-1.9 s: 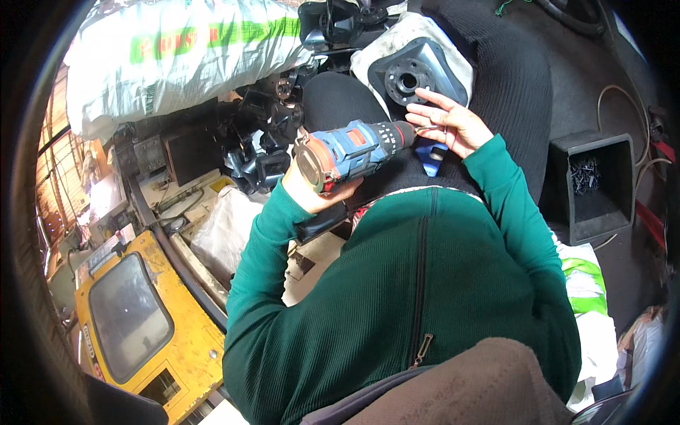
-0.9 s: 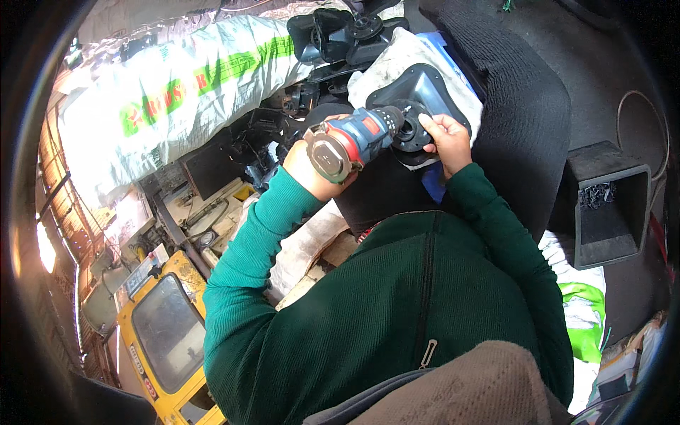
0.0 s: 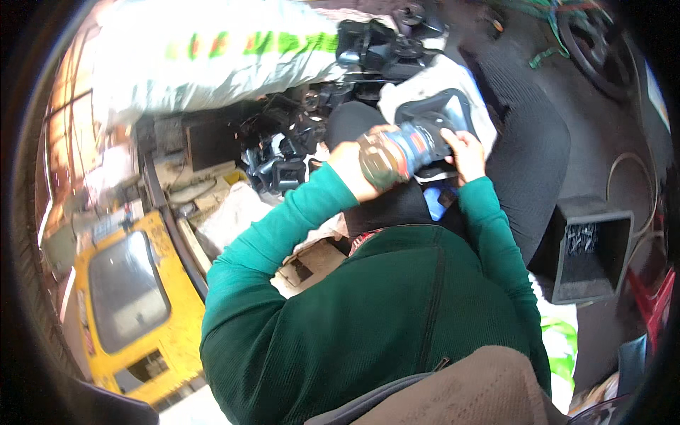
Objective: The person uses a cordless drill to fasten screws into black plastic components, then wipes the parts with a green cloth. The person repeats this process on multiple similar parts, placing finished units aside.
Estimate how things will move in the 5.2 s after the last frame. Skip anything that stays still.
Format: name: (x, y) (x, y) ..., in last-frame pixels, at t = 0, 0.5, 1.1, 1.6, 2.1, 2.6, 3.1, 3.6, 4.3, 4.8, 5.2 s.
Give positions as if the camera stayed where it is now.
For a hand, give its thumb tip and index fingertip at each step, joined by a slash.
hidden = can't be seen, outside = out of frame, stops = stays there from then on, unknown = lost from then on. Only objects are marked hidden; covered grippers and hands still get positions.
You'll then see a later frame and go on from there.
blue and red cordless drill: (402, 151) (382, 230) stops
black plastic horn with round flange: (436, 125) (410, 62) hidden hidden hidden hidden hidden hidden hidden hidden hidden
black square plastic horn: hidden hidden (362, 251) (361, 247) (346, 235) (315, 181) stops
black square plastic horn: hidden hidden (398, 211) (398, 211) (398, 211) (406, 204) (357, 176) (289, 141) (443, 124) (444, 130) (450, 134)
left hand: (393, 175)/(397, 149) (362, 240)/(354, 209) (383, 241)/(380, 240) (387, 240)/(385, 239) (367, 230)/(364, 229) (410, 212)/(400, 203) (400, 234)/(396, 228) (275, 154)/(275, 147) (424, 108)/(424, 98) (431, 117)/(426, 106) (439, 123)/(438, 113)
right hand: (442, 131)/(447, 137) (413, 53)/(420, 49) (430, 24)/(427, 29) (546, 68)/(543, 66) (546, 66)/(545, 63) (601, 116)/(595, 108) (556, 144)/(550, 134) unknown

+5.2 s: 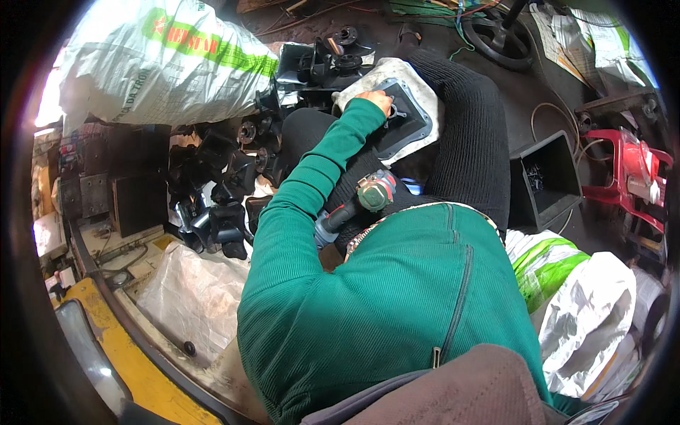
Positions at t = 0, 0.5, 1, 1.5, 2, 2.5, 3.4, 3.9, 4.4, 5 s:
blue and red cordless drill: (363, 202) (363, 202) (363, 202) (375, 202) (373, 165) (375, 164) (355, 151) (341, 126) (335, 105) (336, 102)
black square plastic horn: (399, 117) (394, 120) (390, 114) (389, 107) (389, 107) (389, 107) (389, 107) (384, 107) (385, 103) (391, 106)
black round flange with holes: hidden (389, 96) (386, 109) (386, 108) (386, 108) (386, 108) (386, 108) (381, 116) (377, 110) (373, 112)
left hand: (388, 109)/(384, 104) (371, 98)/(373, 95) (371, 113)/(364, 100) (365, 224)/(359, 187) (376, 189)/(359, 144) (376, 189)/(359, 144) (365, 183)/(344, 143) (347, 157)/(323, 138) (339, 140)/(320, 115) (338, 134)/(318, 116)
right hand: (640, 274)/(645, 264) (413, 99)/(399, 86) (407, 102)/(409, 99) (430, 108)/(414, 95) (414, 115)/(404, 105) (409, 115)/(397, 107) (409, 114)/(393, 115) (389, 105)/(395, 114) (388, 100)/(392, 110) (386, 104)/(388, 113)

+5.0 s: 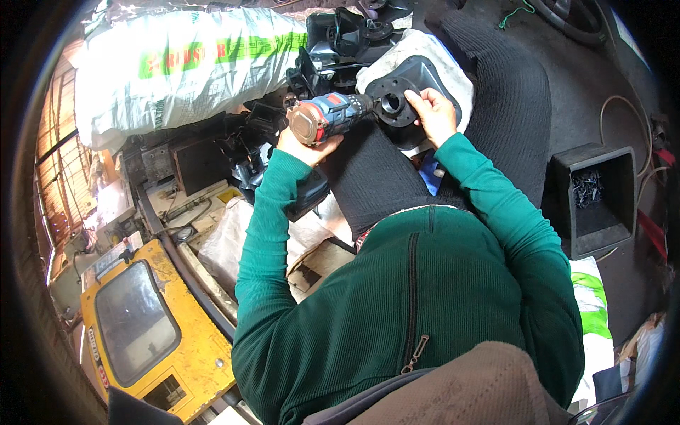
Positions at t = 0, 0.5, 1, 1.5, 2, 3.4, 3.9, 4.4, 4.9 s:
blue and red cordless drill: (327, 116) (337, 109) (350, 114) (341, 112) (388, 175) (380, 190) (361, 147) (378, 112) (375, 116)
black square plastic horn: (411, 98) (408, 96) (405, 96) (409, 96) (404, 98) (404, 98) (404, 98) (414, 89) (421, 83)
black round flange with holes: (394, 102) (400, 106) (405, 108) (406, 99) (402, 100) (402, 100) (402, 100) (407, 97) (407, 97)
left hand: (340, 142)/(325, 118) (342, 138)/(326, 105) (349, 135)/(339, 115) (350, 141)/(331, 112) (386, 207)/(376, 165) (381, 217)/(375, 162) (358, 178)/(351, 149) (381, 143)/(367, 118) (373, 142)/(369, 121)
right hand: (406, 95)/(412, 103) (413, 102)/(424, 107) (416, 101)/(426, 106) (423, 91)/(431, 97) (458, 99)/(427, 98) (438, 138)/(426, 124) (432, 122)/(433, 118) (418, 117)/(423, 118) (415, 124)/(420, 128)

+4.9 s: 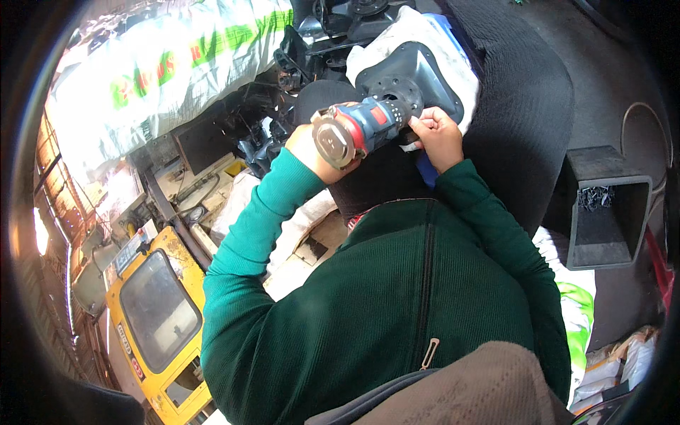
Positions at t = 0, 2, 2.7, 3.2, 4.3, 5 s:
blue and red cordless drill: (358, 129) (367, 208) (367, 208) (367, 208) (367, 208) (340, 212)
left hand: (358, 154)/(353, 130) (420, 105)/(418, 98) (412, 130)/(407, 118) (418, 117)/(421, 66) (343, 182)/(339, 139) (351, 231)/(334, 187)
right hand: (410, 120)/(416, 123) (419, 112)/(425, 94) (434, 106)/(425, 104) (434, 87)/(442, 92) (454, 100)/(453, 92) (438, 136)/(434, 115)

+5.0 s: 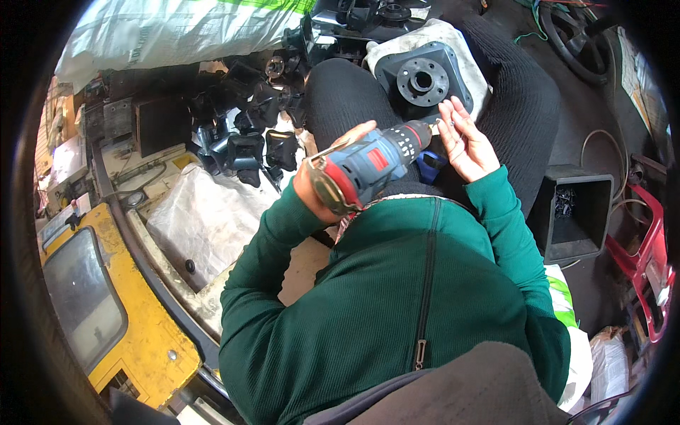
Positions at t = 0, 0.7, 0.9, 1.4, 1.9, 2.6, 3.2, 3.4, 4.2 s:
blue and red cordless drill: (369, 165) (383, 185) (367, 168) (356, 122) (373, 111) (378, 114) (405, 154) (396, 142) (392, 142)
left hand: (370, 195)/(372, 132) (367, 210)/(383, 146) (367, 193)/(370, 147) (358, 151)/(351, 122) (373, 138)/(363, 112) (375, 141)/(369, 115) (405, 184)/(400, 135) (405, 179)/(399, 125) (397, 167)/(403, 122)
right hand: (455, 120)/(451, 104) (436, 124)/(428, 111) (432, 117)/(421, 106) (445, 86)/(445, 87) (436, 92)/(437, 92) (434, 91)/(435, 92) (461, 112)/(454, 94) (463, 112)/(449, 97) (458, 107)/(443, 94)

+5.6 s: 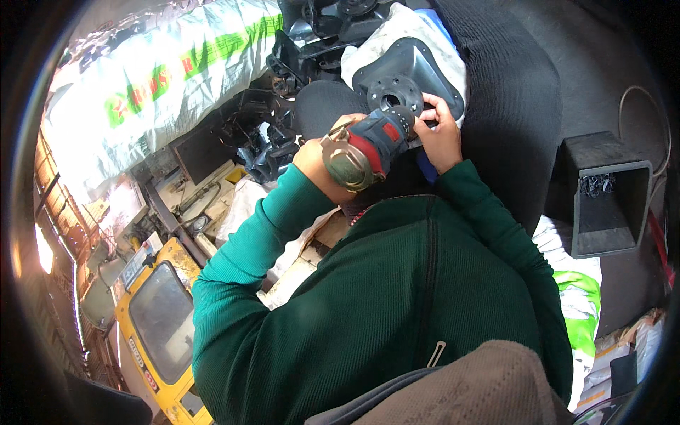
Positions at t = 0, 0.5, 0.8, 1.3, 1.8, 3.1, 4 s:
blue and red cordless drill: (368, 147) (365, 133) (332, 173) (365, 198) (369, 199) hidden (348, 203)
left hand: (358, 172)/(358, 143) (367, 163)/(364, 124) (343, 194)/(346, 166) (374, 210)/(366, 178) (372, 214)/(363, 184) unknown
right hand: (411, 120)/(423, 96) (408, 116)/(421, 95) (413, 111)/(434, 82) (523, 99)/(523, 96) (518, 93)/(519, 92) (537, 97)/(530, 92) (470, 143)/(461, 128)

